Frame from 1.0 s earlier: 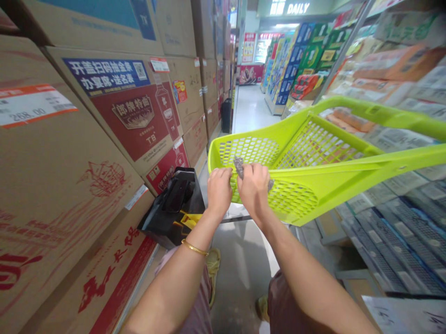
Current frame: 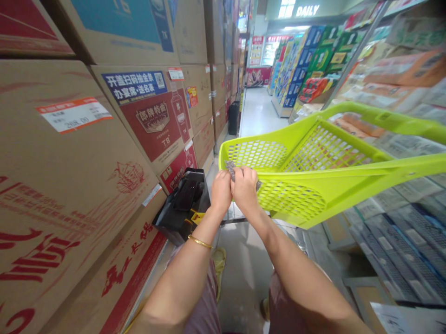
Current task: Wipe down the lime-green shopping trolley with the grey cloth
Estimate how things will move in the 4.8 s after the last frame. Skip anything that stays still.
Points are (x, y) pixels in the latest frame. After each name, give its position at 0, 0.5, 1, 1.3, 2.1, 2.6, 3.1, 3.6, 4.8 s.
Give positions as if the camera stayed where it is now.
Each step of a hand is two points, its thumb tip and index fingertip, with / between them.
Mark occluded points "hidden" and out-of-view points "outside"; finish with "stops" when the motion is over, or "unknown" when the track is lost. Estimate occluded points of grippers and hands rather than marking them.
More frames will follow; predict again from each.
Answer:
lime-green shopping trolley: (303, 167) (302, 166) (302, 166) (303, 165) (301, 163) (301, 157) (301, 160) (301, 155) (305, 153)
grey cloth: (235, 173) (253, 171) (244, 170) (245, 170) (263, 167) (288, 165) (263, 167) (292, 166) (296, 166)
left hand: (232, 177)/(235, 178) (231, 178)/(235, 176) (238, 177)/(242, 174) (237, 176)/(241, 175) (261, 172)/(262, 176) (260, 172)/(262, 172) (261, 172)/(261, 177) (262, 172)/(262, 174) (268, 173)/(270, 176)
right hand: (231, 178)/(232, 170) (253, 178)/(256, 170) (244, 176)/(243, 170) (245, 179)/(245, 169) (261, 172)/(261, 166) (284, 174)/(288, 164) (261, 174)/(262, 167) (290, 175)/(293, 165) (294, 173)/(296, 167)

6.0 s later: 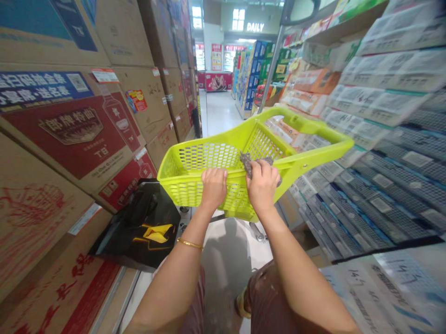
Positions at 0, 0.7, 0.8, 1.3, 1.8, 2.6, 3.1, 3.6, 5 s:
grey cloth: (250, 163) (235, 167) (243, 166) (228, 169) (238, 167) (230, 167) (249, 164) (256, 162) (273, 158)
left hand: (226, 173)/(227, 177) (228, 170)/(229, 176) (229, 170)/(230, 175) (223, 171)/(223, 179) (222, 171)/(222, 177) (222, 172)/(223, 178) (240, 173)/(243, 172) (244, 169)/(245, 173) (243, 169)/(243, 172)
right hand: (248, 173)/(250, 163) (237, 176)/(236, 166) (243, 175)/(243, 165) (227, 177)/(227, 168) (238, 179)/(236, 167) (233, 179)/(230, 168) (247, 174)/(247, 163) (255, 175)/(253, 163) (268, 172)/(267, 161)

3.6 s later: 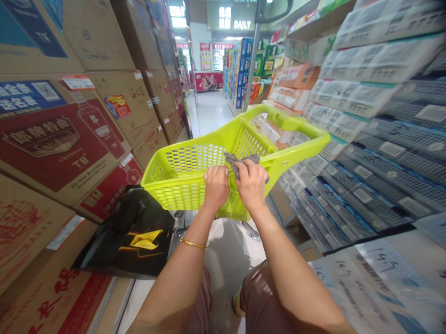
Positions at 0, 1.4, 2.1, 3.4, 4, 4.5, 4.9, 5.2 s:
lime-green shopping trolley: (226, 158) (223, 159) (228, 159) (227, 162) (226, 163) (225, 162) (232, 162) (236, 161)
grey cloth: (238, 162) (253, 158) (249, 161) (232, 174) (243, 163) (233, 184) (239, 179) (241, 180)
left hand: (226, 171)/(228, 175) (224, 171)/(226, 173) (228, 172)/(229, 174) (222, 180)/(224, 174) (226, 180)/(225, 172) (222, 181)/(224, 171) (229, 177)/(231, 171) (232, 176)/(233, 170)
right hand: (238, 175)/(235, 164) (249, 172)/(247, 161) (248, 177)/(245, 165) (234, 185)/(229, 178) (239, 175)/(236, 168) (232, 193)/(226, 187) (242, 189)/(237, 182) (244, 190)/(239, 182)

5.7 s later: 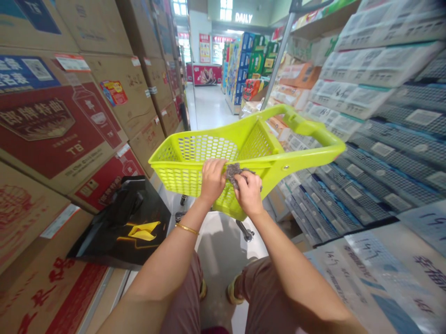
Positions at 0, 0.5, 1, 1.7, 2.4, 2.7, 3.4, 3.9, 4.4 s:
grey cloth: (234, 173) (247, 176) (246, 179) (235, 176) (244, 165) (232, 181) (229, 190) (225, 179) (229, 190)
left hand: (225, 171)/(227, 161) (236, 192)/(237, 189) (234, 190)/(235, 187) (233, 188)/(234, 188) (232, 188)/(233, 186) (228, 187)/(228, 191) (222, 196)/(222, 189) (220, 190)/(223, 188) (219, 193)/(223, 193)
right hand: (236, 185)/(232, 176) (247, 186)/(245, 177) (246, 188)/(244, 180) (234, 184)/(233, 177) (245, 174)/(243, 167) (234, 189)/(232, 183) (232, 199)/(227, 193) (228, 186)/(226, 180) (225, 201)/(222, 197)

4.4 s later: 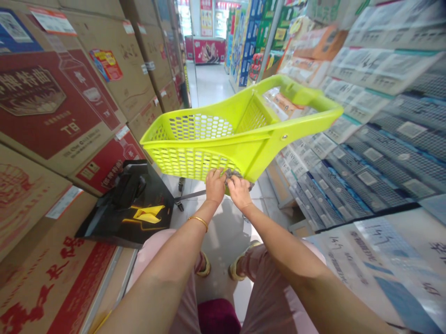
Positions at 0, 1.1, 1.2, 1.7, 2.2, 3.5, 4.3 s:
lime-green shopping trolley: (233, 135) (230, 134) (231, 135) (231, 136) (229, 137) (227, 141) (227, 133)
grey cloth: (233, 174) (231, 175) (232, 181) (229, 165) (233, 177) (227, 170) (244, 157)
left hand: (223, 177)/(227, 178) (222, 177)/(225, 179) (223, 177)/(227, 175) (225, 176)/(226, 178) (226, 178)/(227, 181) (223, 180)/(225, 183) (234, 145)/(236, 138)
right hand: (229, 186)/(225, 182) (230, 186)/(226, 181) (227, 190)/(224, 188) (233, 170)/(230, 165) (229, 186)/(228, 182) (233, 174)/(230, 170) (236, 164)/(235, 159)

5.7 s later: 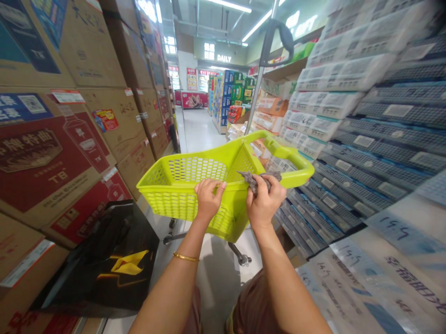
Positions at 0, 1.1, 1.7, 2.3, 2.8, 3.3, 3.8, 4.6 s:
lime-green shopping trolley: (226, 179) (223, 178) (220, 179) (216, 180) (218, 179) (225, 178) (233, 177) (219, 178)
grey cloth: (258, 180) (244, 182) (264, 179) (238, 201) (244, 190) (251, 194) (253, 196) (235, 201)
left hand: (224, 182)/(222, 186) (236, 185)/(237, 189) (243, 183)/(240, 182) (233, 185)/(227, 181) (226, 194)/(229, 180) (239, 189)/(242, 180) (238, 192)/(246, 180) (224, 189)/(226, 177)
right hand: (252, 187)/(253, 175) (240, 189)/(239, 180) (258, 188)/(258, 176) (229, 210)/(227, 205) (245, 197)/(243, 188) (252, 200)/(250, 191) (253, 201)/(252, 193) (232, 209)/(229, 204)

